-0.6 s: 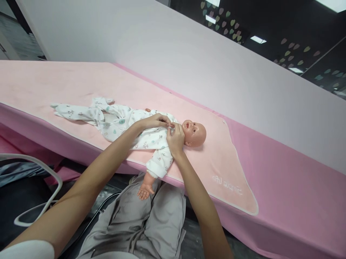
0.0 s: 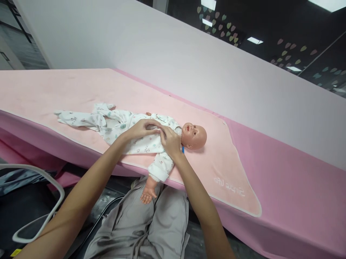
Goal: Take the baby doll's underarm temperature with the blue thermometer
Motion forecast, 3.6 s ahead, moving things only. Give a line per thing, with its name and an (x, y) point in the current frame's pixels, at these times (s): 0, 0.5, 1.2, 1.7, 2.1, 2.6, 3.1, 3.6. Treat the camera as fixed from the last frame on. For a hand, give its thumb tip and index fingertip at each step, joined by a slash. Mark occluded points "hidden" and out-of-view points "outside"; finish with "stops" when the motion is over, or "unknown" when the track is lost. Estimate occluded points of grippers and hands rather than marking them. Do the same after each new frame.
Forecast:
left hand: (160, 132)/(163, 129) (158, 134)/(162, 131) (157, 134)/(160, 132) (155, 133)/(159, 133) (157, 132)/(159, 133) (144, 134)/(145, 132) stops
right hand: (162, 131)/(158, 127) (163, 132)/(160, 131) (162, 132)/(160, 131) (162, 132)/(160, 132) (162, 132)/(161, 132) (158, 134)/(155, 128) (149, 134)/(146, 134) (150, 135)/(146, 133)

